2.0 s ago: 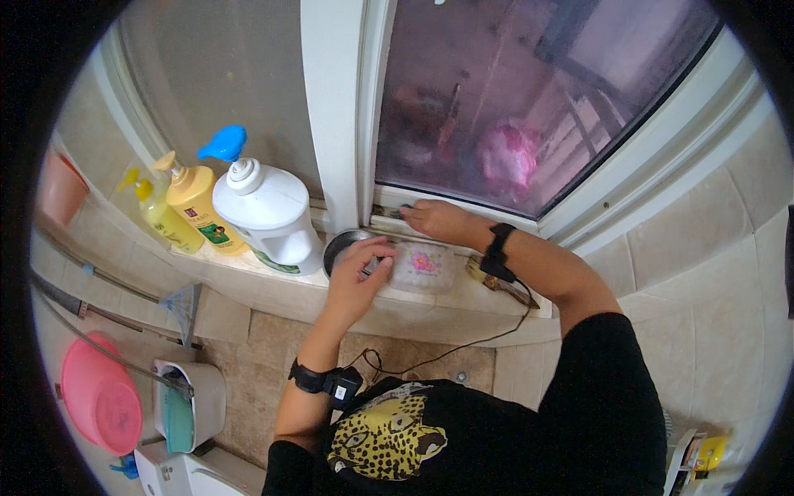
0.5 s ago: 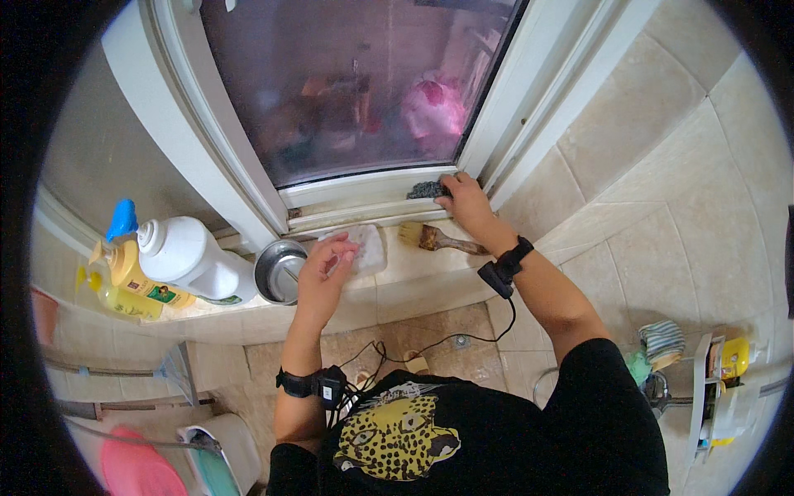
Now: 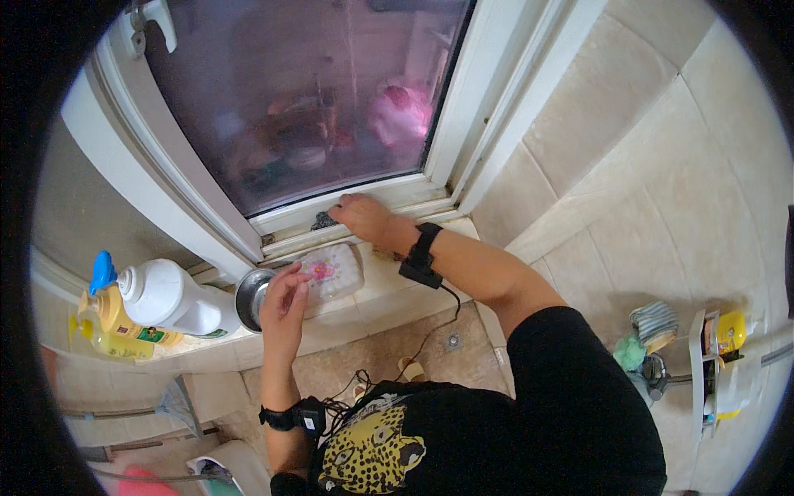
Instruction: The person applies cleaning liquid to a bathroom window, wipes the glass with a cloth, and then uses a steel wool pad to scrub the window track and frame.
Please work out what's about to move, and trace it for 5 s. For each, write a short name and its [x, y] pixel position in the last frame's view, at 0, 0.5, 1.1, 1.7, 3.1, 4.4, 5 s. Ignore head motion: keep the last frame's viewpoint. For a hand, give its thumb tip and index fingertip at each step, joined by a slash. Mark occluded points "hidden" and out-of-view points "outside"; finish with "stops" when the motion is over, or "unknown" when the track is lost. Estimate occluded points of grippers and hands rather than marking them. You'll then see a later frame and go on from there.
gray steel wool pad: [326, 219] [399, 201] [417, 195] [421, 187] [336, 216] [279, 233] [423, 191]
white-framed sliding glass window: [316, 74] [316, 74] [316, 74] [303, 38] [106, 196] stops
left hand: [304, 287]/[308, 277] [321, 268]/[313, 277] [305, 286]/[298, 291] [326, 274]/[321, 276] [297, 313]/[291, 318] [289, 305]/[280, 308] [285, 324]/[273, 319]
right hand: [344, 221]/[341, 217] [407, 209]/[405, 197] [428, 198]/[423, 183] [434, 180]/[437, 167] [340, 214]/[343, 213] [290, 218]/[295, 218] [426, 195]/[422, 187]

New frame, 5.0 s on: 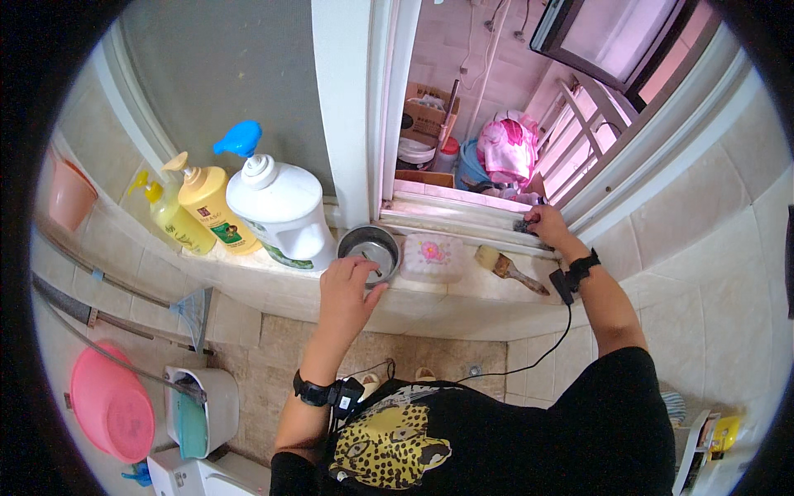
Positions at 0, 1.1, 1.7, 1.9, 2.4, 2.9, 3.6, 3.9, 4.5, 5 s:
gray steel wool pad: [525, 224] [418, 223] [404, 219] [420, 222] [457, 228] [469, 230] [523, 241] [474, 225] [495, 230] [509, 235]
left hand: [381, 284]/[374, 275] [401, 293]/[401, 279] [386, 294]/[387, 285] [382, 295]/[381, 287] [378, 296]/[376, 290] [404, 288]/[403, 281] [427, 279]/[428, 273] [429, 280]/[429, 274] [422, 283]/[420, 276] [422, 281]/[421, 276]
right hand: [527, 229]/[526, 221] [431, 232]/[418, 216] [412, 225]/[409, 207] [426, 224]/[417, 206] [461, 230]/[452, 213] [478, 237]/[468, 223] [522, 240]/[523, 237] [473, 235]/[477, 232] [501, 230]/[499, 228] [526, 234]/[528, 228]

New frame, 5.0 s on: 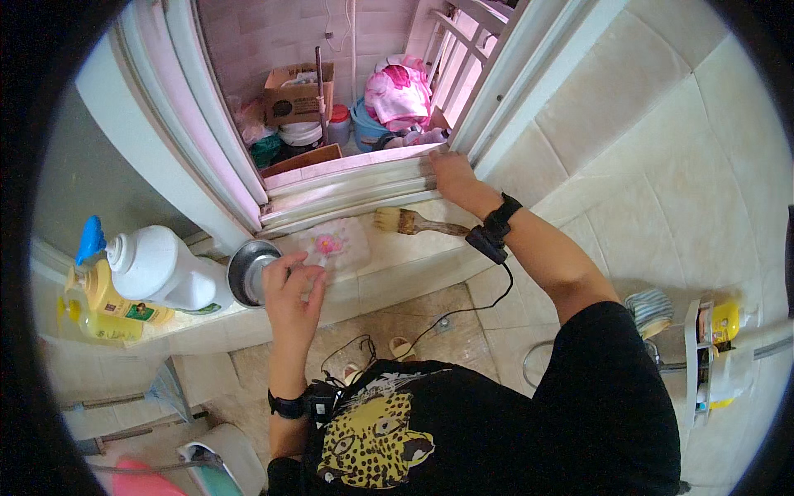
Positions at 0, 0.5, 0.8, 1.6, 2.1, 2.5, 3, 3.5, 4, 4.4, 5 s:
gray steel wool pad: [410, 184] [427, 183] [394, 183] [315, 221] [265, 268] [264, 272] [291, 241] [338, 220] [333, 148] hidden hidden
left hand: [322, 277]/[317, 272] [304, 286]/[299, 282] [304, 282]/[301, 277] [340, 244]/[300, 207] [276, 282]/[247, 267] [274, 282]/[245, 264] [300, 260]/[270, 236] [340, 240]/[315, 208] [333, 173]/[302, 137] [293, 78]/[243, 19] [272, 190]/[261, 169]
right hand: [429, 176]/[429, 169] [430, 176]/[424, 166] [399, 178]/[394, 166] [316, 218]/[315, 198] [163, 58]/[192, 23] unknown

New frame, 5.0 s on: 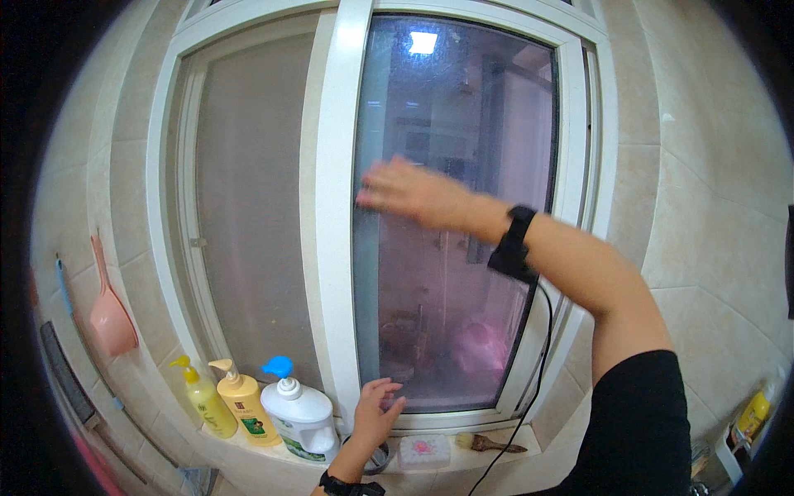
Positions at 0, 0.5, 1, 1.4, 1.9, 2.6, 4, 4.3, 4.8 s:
gray steel wool pad: [366, 196] [426, 39] [462, 169] [540, 358] outside hidden hidden hidden hidden
left hand: [403, 401]/[399, 387] [392, 414]/[389, 403] [409, 436]/[409, 428] [492, 448]/[495, 433] outside outside outside outside outside
right hand: [404, 163]/[370, 156] [434, 62]/[412, 44] [489, 192]/[470, 163] [540, 386]/[546, 357] outside outside outside outside outside

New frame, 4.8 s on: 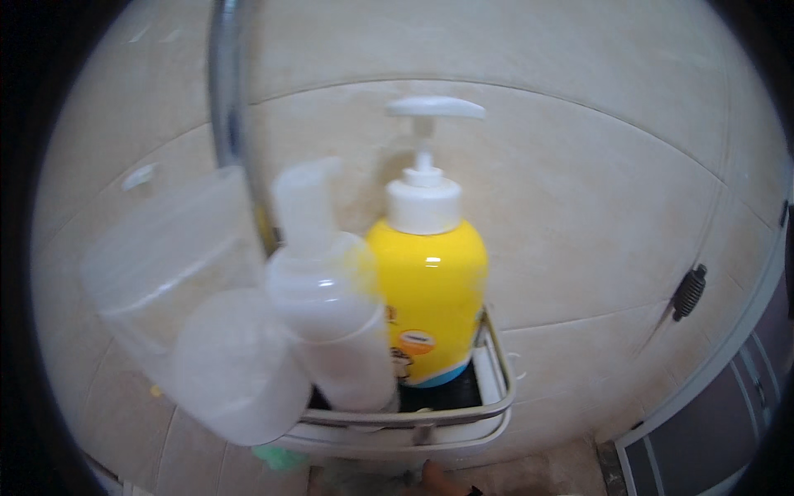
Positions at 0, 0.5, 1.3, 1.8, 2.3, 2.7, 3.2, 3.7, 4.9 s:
left hand: [391, 458]/[392, 457] outside unknown
right hand: [414, 453]/[411, 454] outside unknown

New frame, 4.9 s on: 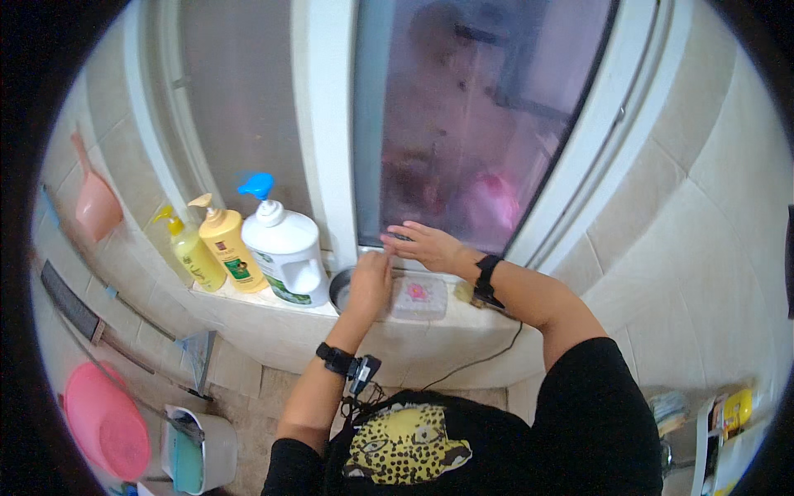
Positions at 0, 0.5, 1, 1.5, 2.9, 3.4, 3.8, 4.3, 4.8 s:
gray steel wool pad: [399, 237] [380, 228] [441, 250] [376, 238] [537, 129] [537, 52] [497, 50] [440, 53] [379, 63]
left hand: [388, 260]/[387, 243] [370, 268]/[369, 264] [385, 261]/[386, 257] [374, 269]/[374, 265] [416, 272]/[418, 269] [411, 276]/[412, 271] [392, 270]/[392, 267] [400, 266]/[401, 250] [387, 265]/[388, 252]
right hand: [412, 239]/[388, 234] [398, 237]/[374, 225] [455, 263]/[432, 250] [394, 261]/[372, 248] [525, 162]/[522, 134] [506, 85]/[510, 50] [447, 230]/[420, 221] [426, 171]/[398, 159] [393, 77]/[361, 55]

